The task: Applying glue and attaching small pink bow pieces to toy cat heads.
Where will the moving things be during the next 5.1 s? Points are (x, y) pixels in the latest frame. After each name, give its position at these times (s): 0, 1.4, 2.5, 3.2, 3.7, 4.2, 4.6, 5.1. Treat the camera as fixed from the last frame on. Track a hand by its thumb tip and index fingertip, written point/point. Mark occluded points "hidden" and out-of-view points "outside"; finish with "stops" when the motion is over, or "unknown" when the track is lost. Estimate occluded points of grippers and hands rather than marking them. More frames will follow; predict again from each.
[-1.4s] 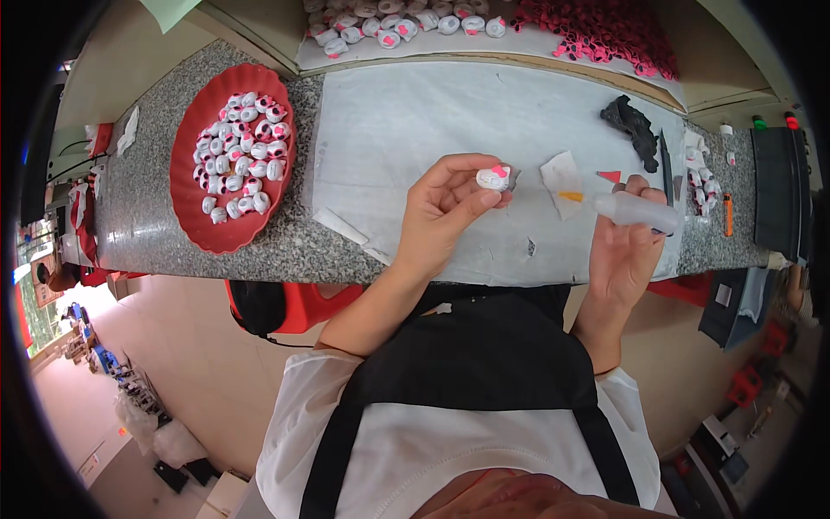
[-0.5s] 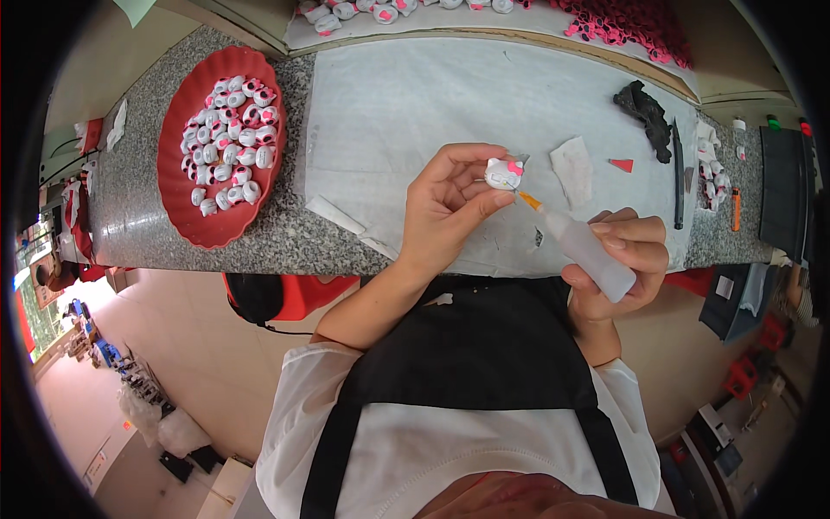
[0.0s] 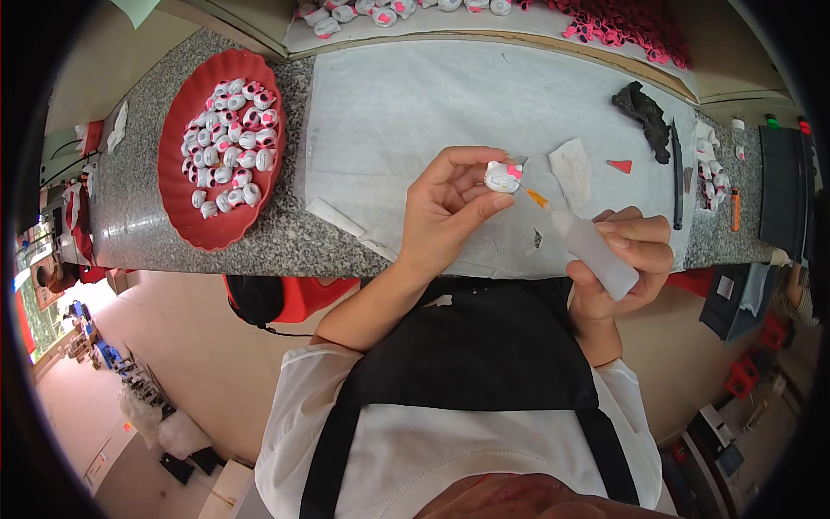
translucent glue bottle with orange nozzle: (594, 252) (615, 217) (609, 168) (575, 192) (567, 200) (570, 202) (571, 196) (577, 200)
white toy cat head: (503, 176) (494, 169) (487, 161) (511, 180) (517, 194) (521, 191) (516, 192) (455, 167)
small pink and black plastic piece: hidden hidden (548, 160) (513, 188) (519, 205) (521, 202) (517, 203) hidden
left hand: (506, 200)/(499, 156) (504, 191)/(493, 151) (497, 184)/(485, 144) (512, 197)/(513, 162) (508, 212)/(514, 180) (510, 210)/(518, 174) (512, 210)/(518, 180) (451, 185)/(445, 153)
right hand: (554, 269)/(614, 242) (585, 227)/(632, 206) (564, 163)/(569, 156) (529, 191)/(540, 182) (521, 212)/(523, 177) (526, 210)/(529, 177) (527, 206)/(526, 174) (538, 200)/(531, 162)

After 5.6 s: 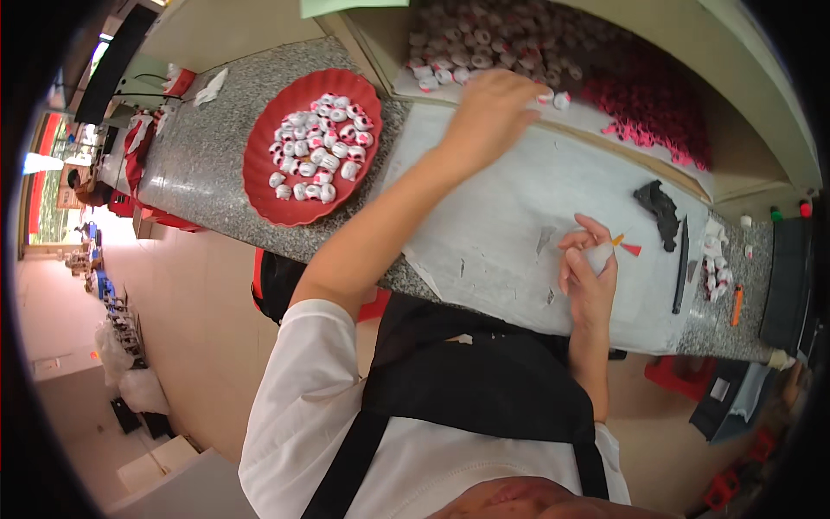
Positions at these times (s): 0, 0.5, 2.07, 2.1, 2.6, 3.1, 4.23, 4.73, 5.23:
translucent glue bottle with orange nozzle: (598, 256) (602, 265) (590, 297) (590, 297) (592, 296) (588, 297) (593, 96) (628, 134) (588, 266)
white toy cat head: (562, 100) (562, 148) (538, 230) (538, 230) (539, 233) (539, 237) (525, 219) (522, 219) (540, 236)
small pink and black plastic piece: hidden hidden hidden hidden hidden hidden hidden (596, 119) (540, 251)
left hand: (532, 116)/(539, 97) (568, 153)/(572, 143) (537, 247)/(542, 212) (537, 247)/(542, 212) (538, 249)/(544, 213) (538, 255)/(545, 222) (527, 238)/(526, 204) (524, 236)/(524, 202) (536, 250)/(545, 222)
right hand: (570, 252)/(576, 218) (598, 260)/(611, 227) (559, 304)/(604, 290) (560, 304)/(604, 290) (562, 305)/(607, 292) (557, 302)/(602, 289) (575, 105)/(587, 95) (597, 132)/(603, 135) (552, 260)/(558, 255)

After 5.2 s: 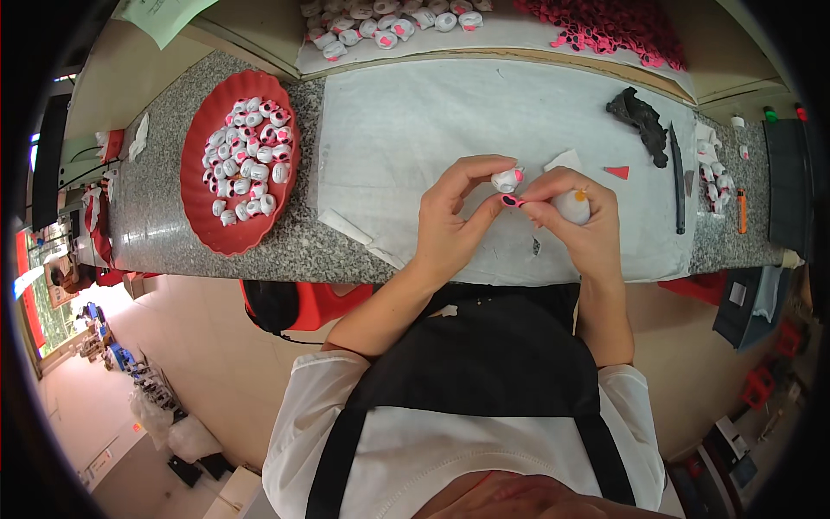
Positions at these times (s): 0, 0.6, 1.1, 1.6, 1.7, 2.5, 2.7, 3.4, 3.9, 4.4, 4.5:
translucent glue bottle with orange nozzle: (573, 205) (568, 199) (563, 202) (565, 203) (565, 203) (568, 206) (575, 208) (571, 186) (585, 168) (603, 231) (590, 241)
white toy cat head: (507, 180) (511, 186) (519, 200) (520, 193) (520, 193) (518, 207) (531, 202) hidden hidden hidden hidden
white toy cat head: (471, 21) (471, 21) (471, 21) (471, 21) (471, 21) (471, 21) (471, 21) (472, 22) (478, 141) (492, 175) (488, 175)
left hand: (506, 198)/(508, 164) (512, 204)/(514, 170) (507, 213)/(514, 184) (510, 209)/(515, 175) (510, 210)/(515, 176) (509, 219)/(512, 189) (518, 217)/(527, 189) (466, 23)/(463, 6) (484, 149)/(491, 117) (495, 194)/(483, 153) (492, 195)/(479, 152)
right hand: (529, 207)/(534, 200) (530, 200)/(545, 176) (522, 213)/(521, 183) (526, 209)/(524, 179) (526, 209)/(524, 179) (526, 221)/(522, 191) (533, 219)/(532, 189) (560, 196)/(573, 171) (581, 180)/(589, 136) (573, 244)/(621, 220) (559, 260)/(613, 230)

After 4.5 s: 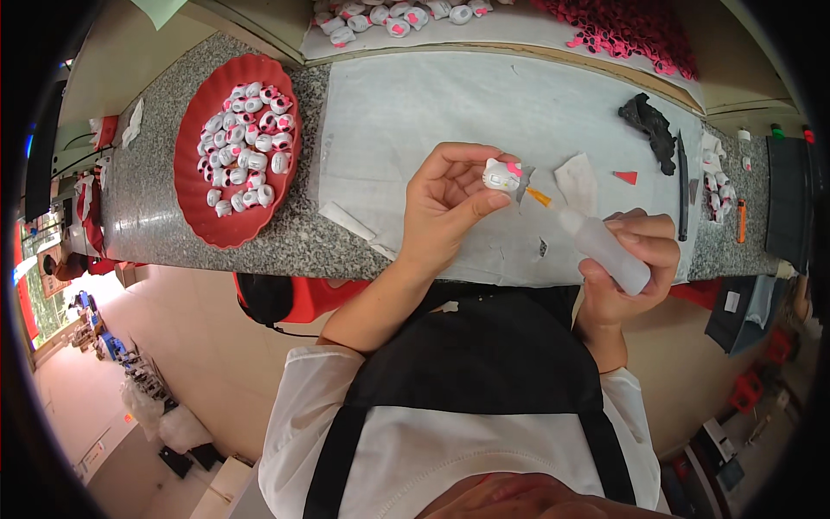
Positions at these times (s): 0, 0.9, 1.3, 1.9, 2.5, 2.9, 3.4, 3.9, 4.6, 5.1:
translucent glue bottle with orange nozzle: (604, 249) (594, 253) (588, 257) (587, 258) (596, 244) (610, 81) (626, 96) (603, 204) (585, 203) (576, 209)
white toy cat head: (502, 175) (500, 171) (501, 174) (504, 177) (503, 172) (489, 162) (489, 164) (513, 181) (523, 191) (526, 199)
small pink and black plastic piece: hidden hidden hidden hidden hidden hidden (599, 80) (538, 196) (525, 201) (527, 210)
left hand: (505, 196)/(492, 151) (500, 193)/(488, 149) (504, 195)/(491, 149) (508, 201)/(498, 158) (509, 195)/(498, 152) (496, 185)/(480, 142) (492, 182)/(480, 144) (517, 199)/(509, 160) (518, 206)/(522, 175) (517, 212)/(519, 181)
right hand: (572, 267)/(627, 239) (563, 266)/(614, 244) (555, 274)/(609, 249) (554, 274)/(608, 249) (565, 251)/(617, 237) (590, 85)/(597, 60) (596, 92)/(595, 81) (554, 203)/(559, 192) (540, 205)/(548, 197) (527, 219)/(534, 179)

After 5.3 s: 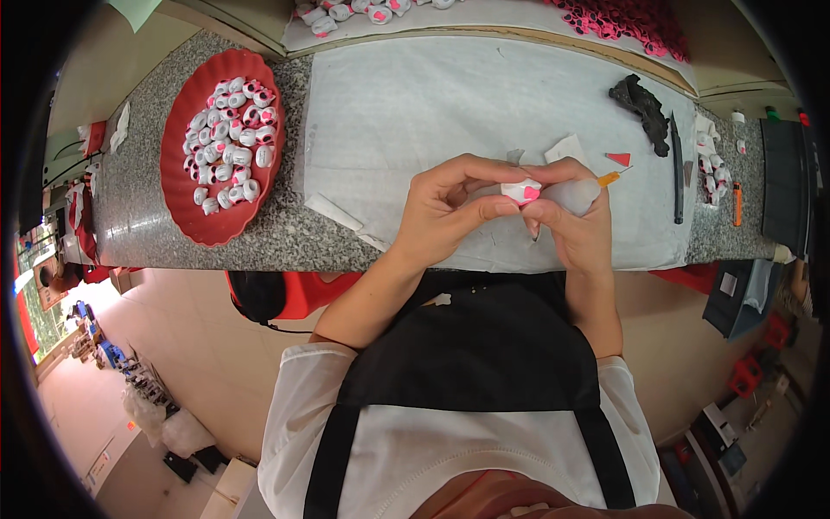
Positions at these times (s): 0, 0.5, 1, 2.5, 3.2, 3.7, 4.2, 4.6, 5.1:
translucent glue bottle with orange nozzle: (573, 196) (576, 192) (575, 189) (573, 186) (601, 185) (565, 212) (611, 221) (634, 201) (583, 191)
white toy cat head: (520, 192) (523, 181) (522, 189) (524, 184) (507, 169) (506, 175) (517, 178) (518, 173) (511, 181)
small pink and black plastic piece: (523, 204) (522, 192) (521, 199) (522, 194) (512, 177) (517, 181) (521, 186) (523, 185) hidden
small white tissue: (565, 151) (565, 151) (565, 151) (565, 151) (563, 166) (518, 174) (553, 195) (579, 172) (549, 162)
left hand: (509, 206)/(514, 173) (511, 199)/(521, 167) (516, 206)/(521, 172) (514, 206)/(526, 171) (511, 190)/(512, 156) (506, 191)/(513, 154) (516, 195)/(527, 160) stops
right hand: (525, 206)/(528, 175) (531, 197)/(531, 165) (531, 201)/(528, 171) (534, 197)/(528, 165) (570, 170)/(574, 157) (526, 193)/(527, 179) (574, 191)/(579, 182) (601, 179)/(611, 164) (539, 187)/(542, 162)

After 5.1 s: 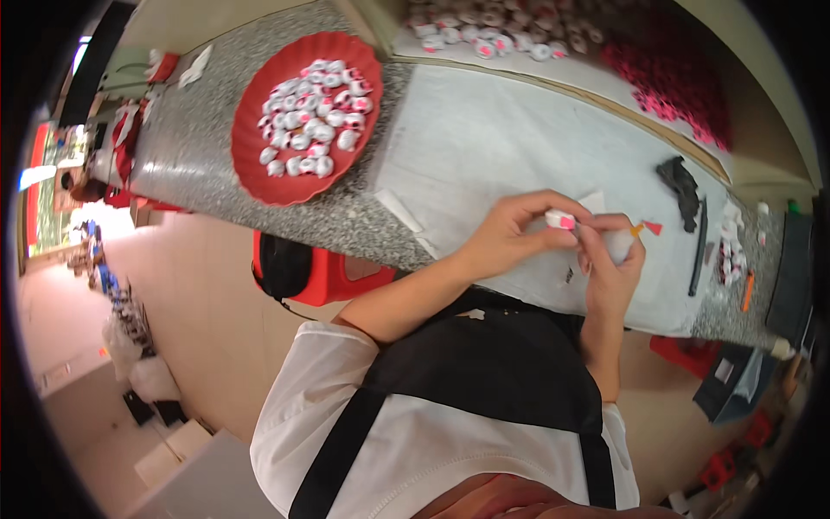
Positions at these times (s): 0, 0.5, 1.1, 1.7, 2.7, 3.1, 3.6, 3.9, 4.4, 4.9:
translucent glue bottle with orange nozzle: (616, 243) (622, 236) (596, 231) (658, 249) (629, 274) (625, 276) (628, 276) (624, 276) (621, 281) (661, 215)
white toy cat head: hidden hidden hidden (562, 184) (564, 199) (561, 199) (565, 202) (562, 204) (563, 204) (548, 184)
left hand: (564, 229)/(574, 201) (499, 57)/(508, 27) (577, 42)/(587, 32) (562, 202)/(562, 159) (563, 220)/(565, 177) (562, 219)/(564, 178) (562, 222)/(565, 179) (563, 227)/(567, 185) (564, 227)/(570, 190) (550, 207)/(551, 166)
right hand: (580, 232)/(587, 211) (598, 223)/(603, 203) (576, 223)/(591, 198) (641, 256)/(658, 236) (600, 294)/(650, 272) (593, 289)/(647, 274) (593, 285)/(651, 275) (592, 287)/(647, 274) (587, 286)/(640, 276) (641, 218)/(668, 200)

